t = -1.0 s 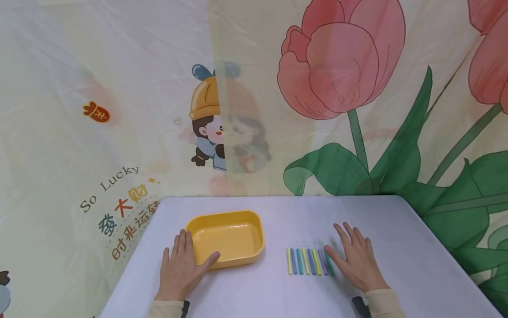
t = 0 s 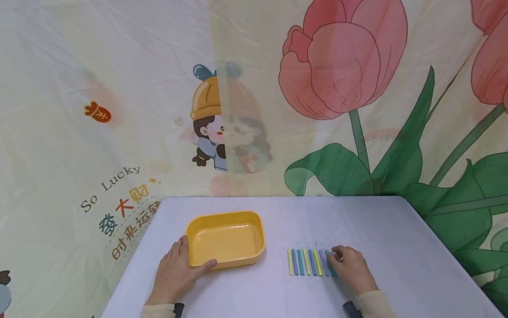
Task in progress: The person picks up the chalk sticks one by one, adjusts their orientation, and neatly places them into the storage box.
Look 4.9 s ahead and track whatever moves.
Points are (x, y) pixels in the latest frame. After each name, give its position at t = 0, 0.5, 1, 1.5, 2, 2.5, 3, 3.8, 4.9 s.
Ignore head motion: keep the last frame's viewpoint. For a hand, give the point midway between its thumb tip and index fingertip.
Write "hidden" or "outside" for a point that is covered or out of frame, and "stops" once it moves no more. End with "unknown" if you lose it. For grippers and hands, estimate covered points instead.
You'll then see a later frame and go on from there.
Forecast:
teal chalk stick: (330, 263) (329, 262) (328, 262) (321, 253) (294, 243) (260, 237) (236, 230) (214, 243) (216, 247)
right hand: (330, 256) (328, 260) (327, 261) (321, 249) (291, 237) (257, 232) (233, 225) (212, 240) (212, 246)

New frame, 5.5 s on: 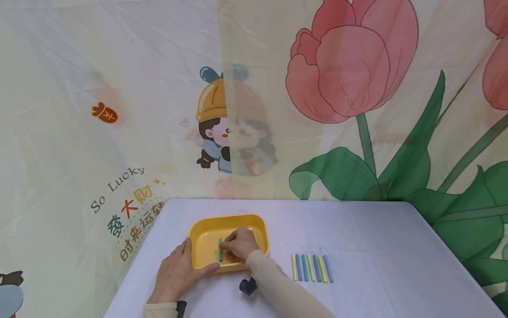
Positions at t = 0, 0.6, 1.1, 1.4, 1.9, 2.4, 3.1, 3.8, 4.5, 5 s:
right hand: (218, 247) (227, 243) (238, 242) (248, 243) (274, 239) (301, 242) (324, 248) (327, 260) stops

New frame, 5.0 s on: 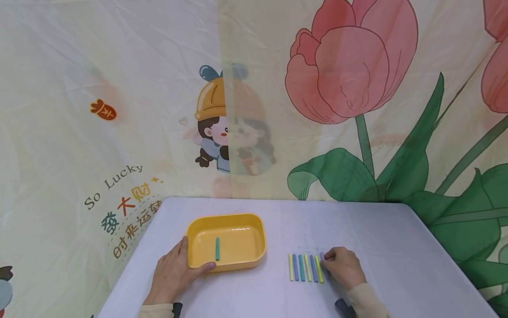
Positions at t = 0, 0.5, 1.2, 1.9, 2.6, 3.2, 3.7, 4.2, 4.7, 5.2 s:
purple chalk stick: (325, 266) (324, 265) (321, 261) (310, 254) (292, 253) (276, 250) (263, 246) (249, 234) (236, 231) (229, 233)
right hand: (324, 264) (324, 263) (320, 257) (310, 251) (291, 248) (272, 247) (259, 242) (246, 232) (233, 227) (226, 231)

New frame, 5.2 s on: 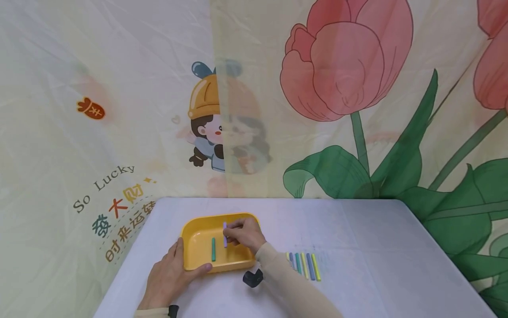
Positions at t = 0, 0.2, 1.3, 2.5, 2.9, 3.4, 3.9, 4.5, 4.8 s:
purple chalk stick: (225, 234) (224, 238) (217, 248) stops
right hand: (222, 232) (221, 236) (215, 246) (222, 244) (230, 245) (244, 249) (275, 246) (314, 249) (314, 258)

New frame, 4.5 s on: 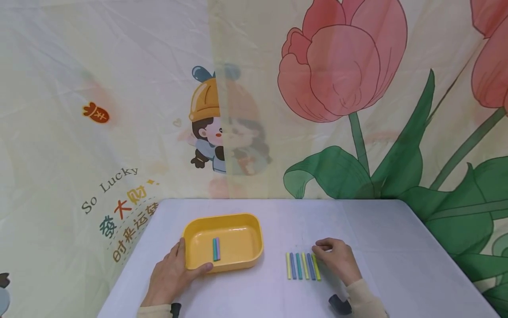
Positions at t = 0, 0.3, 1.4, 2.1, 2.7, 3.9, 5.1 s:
yellow chalk stick: (316, 267) (316, 267) (318, 266) (318, 266) (315, 260) (277, 240) (241, 240)
right hand: (314, 249) (314, 257) (315, 259) (315, 260) (314, 253) (274, 232) (237, 232)

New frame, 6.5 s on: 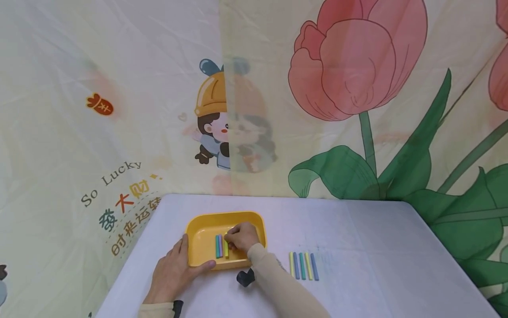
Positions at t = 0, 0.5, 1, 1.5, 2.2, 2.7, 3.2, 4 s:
right hand: (222, 238) (222, 238) (222, 238) (226, 237) (245, 242) (273, 239) (291, 242) (311, 253)

